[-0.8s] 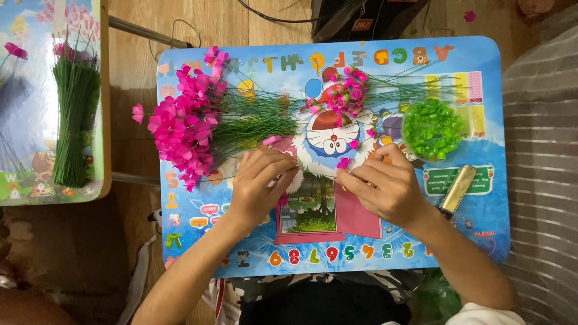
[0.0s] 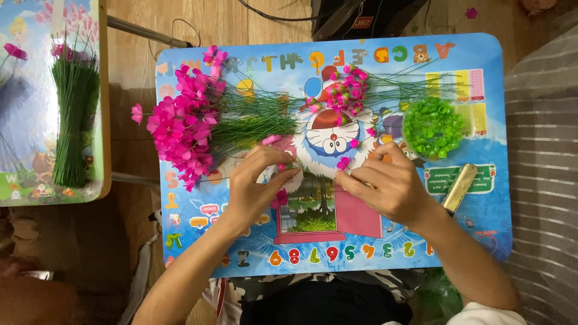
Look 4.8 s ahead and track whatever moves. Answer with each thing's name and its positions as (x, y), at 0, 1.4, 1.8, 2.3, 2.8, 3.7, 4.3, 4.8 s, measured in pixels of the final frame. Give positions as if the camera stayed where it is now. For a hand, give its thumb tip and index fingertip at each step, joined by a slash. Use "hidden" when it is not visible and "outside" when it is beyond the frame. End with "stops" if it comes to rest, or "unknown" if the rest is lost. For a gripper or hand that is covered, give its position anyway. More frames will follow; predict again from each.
left hand: (297, 169)/(293, 162) (306, 182)/(310, 169) (303, 179)/(305, 171) (304, 176)/(302, 174) (303, 178)/(302, 174) (297, 169)/(295, 167) (303, 182)/(302, 178) (301, 178)/(287, 184)
right hand: (350, 170)/(333, 176) (357, 163)/(340, 168) (352, 164)/(337, 168) (351, 165)/(334, 170) (354, 167)/(329, 166) (356, 164)/(343, 169) (365, 158)/(345, 162) (376, 154)/(353, 164)

